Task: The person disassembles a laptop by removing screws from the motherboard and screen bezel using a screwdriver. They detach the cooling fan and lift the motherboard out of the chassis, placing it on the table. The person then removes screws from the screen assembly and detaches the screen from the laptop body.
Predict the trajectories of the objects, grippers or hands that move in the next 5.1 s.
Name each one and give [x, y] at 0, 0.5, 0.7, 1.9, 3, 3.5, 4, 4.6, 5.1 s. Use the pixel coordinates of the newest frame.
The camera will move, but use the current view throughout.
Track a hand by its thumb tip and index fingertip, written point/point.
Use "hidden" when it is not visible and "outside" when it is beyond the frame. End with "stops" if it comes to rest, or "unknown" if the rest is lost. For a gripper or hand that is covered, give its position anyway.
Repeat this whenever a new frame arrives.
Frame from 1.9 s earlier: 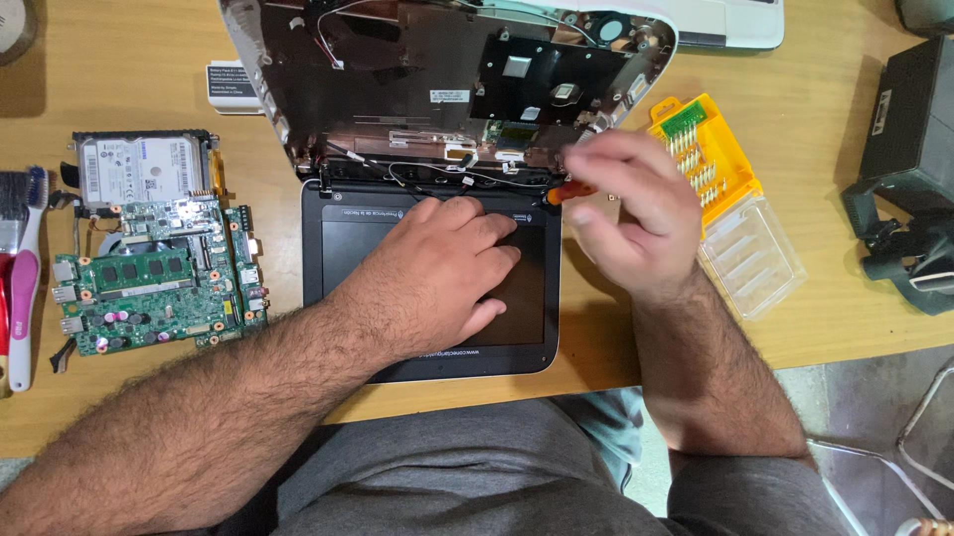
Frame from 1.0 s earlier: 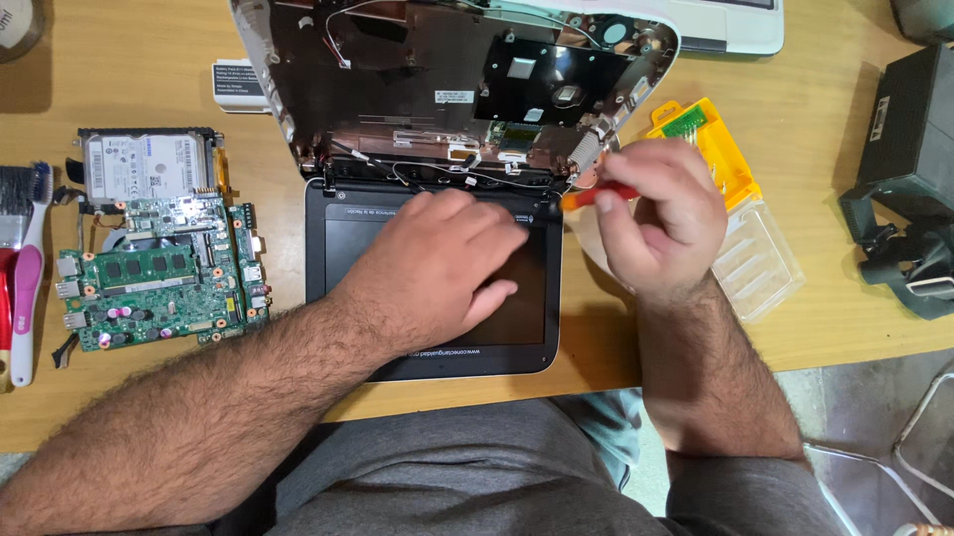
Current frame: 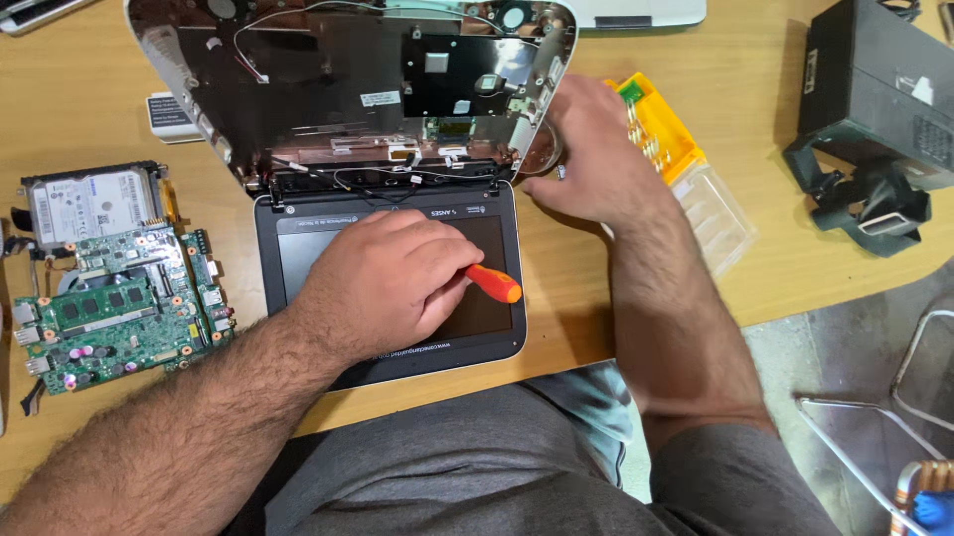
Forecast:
orange-red handled screwdriver: [486, 278] [462, 230] [491, 254] [522, 177] [515, 176] [523, 173] [519, 173] [524, 185] [453, 253]
left hand: [468, 272]/[475, 261] [464, 253]/[466, 228] [481, 260]/[486, 242] [460, 287]/[462, 244] [460, 256]/[464, 205] [456, 257]/[463, 207] [456, 257]/[463, 208] [459, 253]/[462, 202] [470, 245]/[469, 232]
right hand: [529, 180]/[522, 99] [548, 160]/[575, 83] [498, 291]/[496, 237] [513, 176]/[522, 149] [507, 175]/[516, 148] [512, 170]/[521, 145] [508, 170]/[518, 144] [525, 190]/[527, 156] [502, 301]/[495, 198]

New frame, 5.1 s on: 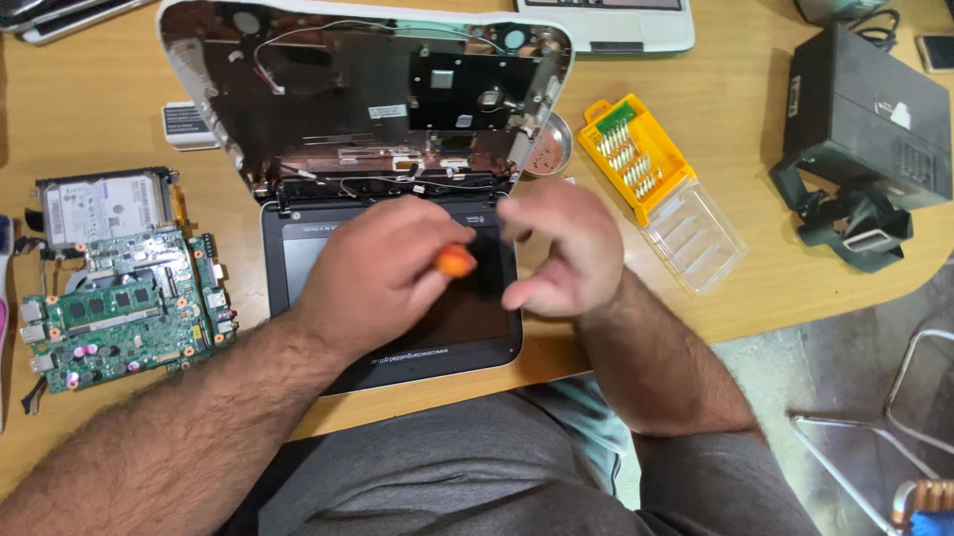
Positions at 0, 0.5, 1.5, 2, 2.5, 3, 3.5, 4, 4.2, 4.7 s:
orange-red handled screwdriver: [452, 261] [407, 229] [419, 246] [425, 252] [458, 299] [591, 374] [553, 358] stops
yellow screwdriver bit case with clear lid: [660, 191] [660, 191] [660, 191] [644, 202] stops
left hand: [468, 253]/[468, 241] [449, 240]/[447, 217] [472, 251]/[469, 231] [472, 257]/[474, 241] [490, 304]/[496, 291] [485, 378]/[496, 316] [454, 378]/[457, 341] stops
right hand: [498, 307]/[493, 208] [460, 245]/[463, 225] [678, 295]/[683, 296] [687, 296]/[693, 291] [703, 310]/[706, 306] [585, 403]/[605, 361] [545, 366]/[569, 341] [531, 374]/[544, 344] [542, 361]/[556, 327] [534, 366]/[552, 337]

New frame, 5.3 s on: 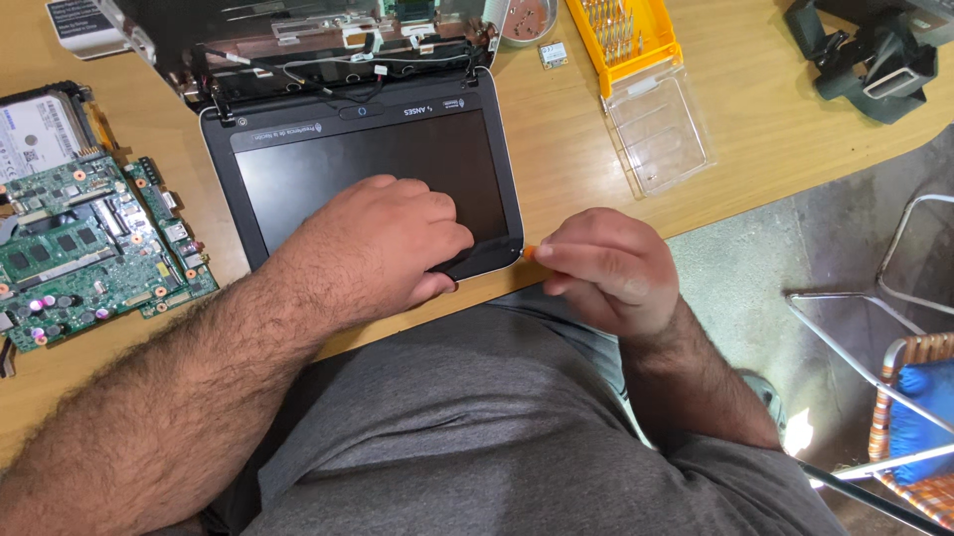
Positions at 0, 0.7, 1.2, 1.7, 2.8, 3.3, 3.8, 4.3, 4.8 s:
left hand: [452, 285]/[448, 249] [452, 283]/[445, 250] [456, 282]/[444, 248] [521, 266]/[533, 241] [547, 251]/[548, 238] [552, 265]/[541, 238] [553, 267]/[537, 244] [553, 260]/[543, 249] [552, 265]/[538, 232]
right hand: [540, 279]/[535, 255] [549, 276]/[533, 246] [576, 257]/[552, 235] [576, 245]/[543, 234] [566, 242]/[552, 243] [559, 254]/[560, 237] [560, 267]/[551, 252] [562, 252]/[554, 243] [554, 248]/[559, 227]

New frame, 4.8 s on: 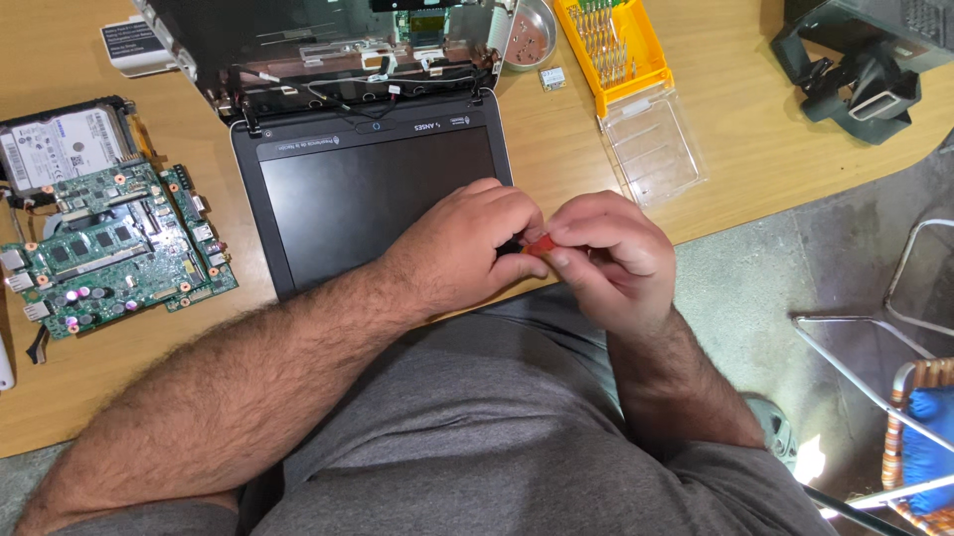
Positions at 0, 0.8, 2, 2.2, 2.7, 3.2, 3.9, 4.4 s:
orange-red handled screwdriver: [540, 244] [542, 243] [532, 234] [525, 220] [509, 190] [494, 178] [503, 186] [514, 320]
left hand: [550, 271]/[536, 240] [552, 271]/[545, 241] [536, 255]/[529, 240] [532, 242]/[521, 228] [522, 202]/[524, 189] [516, 193]/[517, 179] [529, 206]/[528, 194] [481, 342]/[479, 289]
right hand: [550, 252]/[555, 233] [544, 248]/[547, 240] [575, 254]/[575, 218] [559, 248]/[561, 218] [528, 235]/[537, 215] [639, 190]/[636, 188] [724, 185]/[717, 187] [519, 346]/[517, 297]

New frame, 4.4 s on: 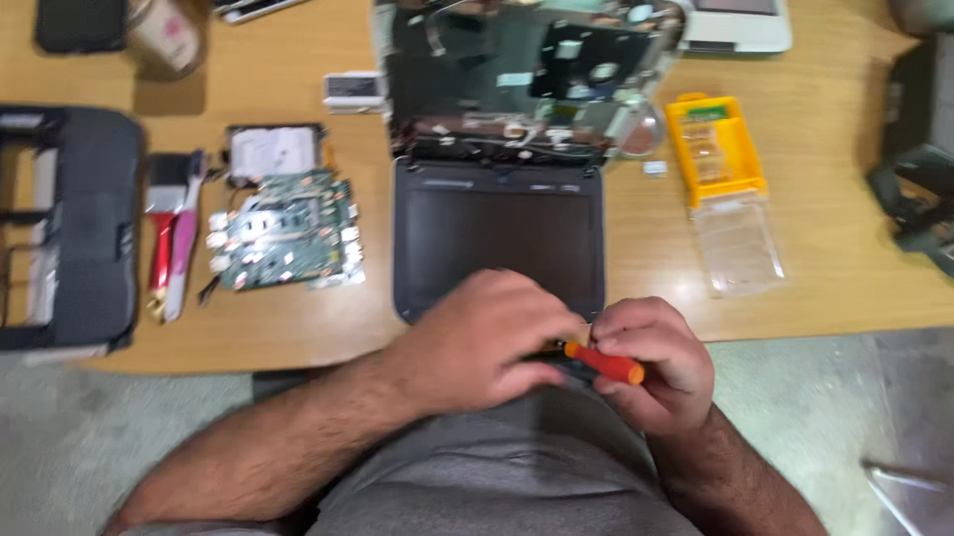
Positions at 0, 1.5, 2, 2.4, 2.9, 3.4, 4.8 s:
orange-red handled screwdriver: [596, 360] [417, 304] [399, 318] [393, 318] [405, 309] hidden [404, 313]
left hand: [565, 371]/[574, 324] [394, 319]/[389, 299] [394, 321]/[391, 299] [398, 322]/[407, 298] [419, 317]/[406, 301] [422, 321]/[394, 303] [420, 312]/[400, 302]
right hand: [594, 387]/[601, 342] [414, 314]/[414, 284] [406, 332]/[387, 308] [392, 330]/[377, 311] [409, 307]/[372, 306] [381, 333]/[386, 309] [396, 325]/[380, 310]

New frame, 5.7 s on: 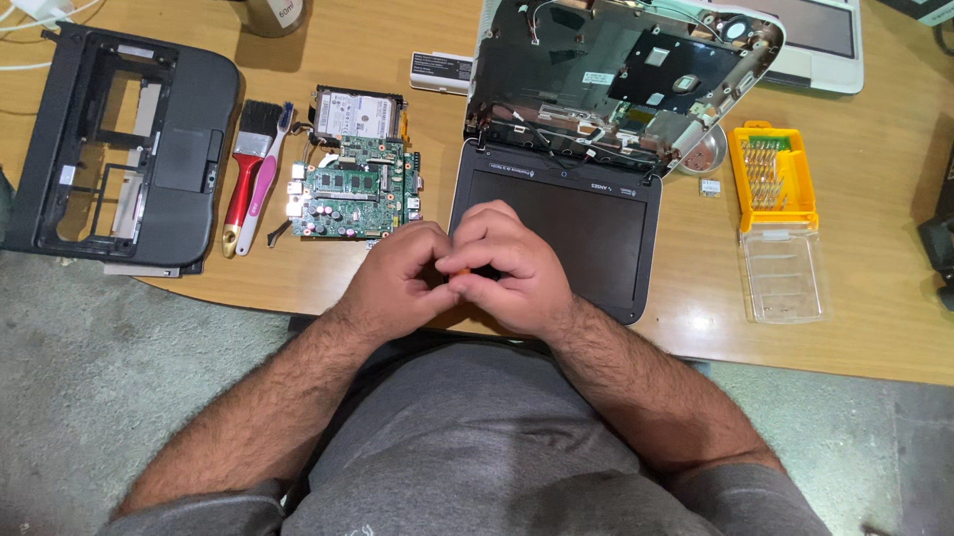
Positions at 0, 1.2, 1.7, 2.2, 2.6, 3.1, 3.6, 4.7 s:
orange-red handled screwdriver: [459, 277] [457, 279] [460, 278] [456, 271] [429, 255] [409, 248] [390, 253] [454, 253]
left hand: [474, 284]/[451, 271] [469, 282]/[453, 271] [472, 284]/[457, 272] [465, 280]/[454, 268] [449, 266]/[443, 253] [429, 254]/[423, 236] [411, 259]/[405, 242] [473, 261]/[473, 236]
right hand: [448, 285]/[440, 266] [450, 287]/[442, 270] [455, 287]/[444, 270] [474, 271]/[455, 252] [500, 250]/[491, 232] [457, 272]/[461, 258] [648, 300]/[628, 292] [736, 304]/[736, 292]

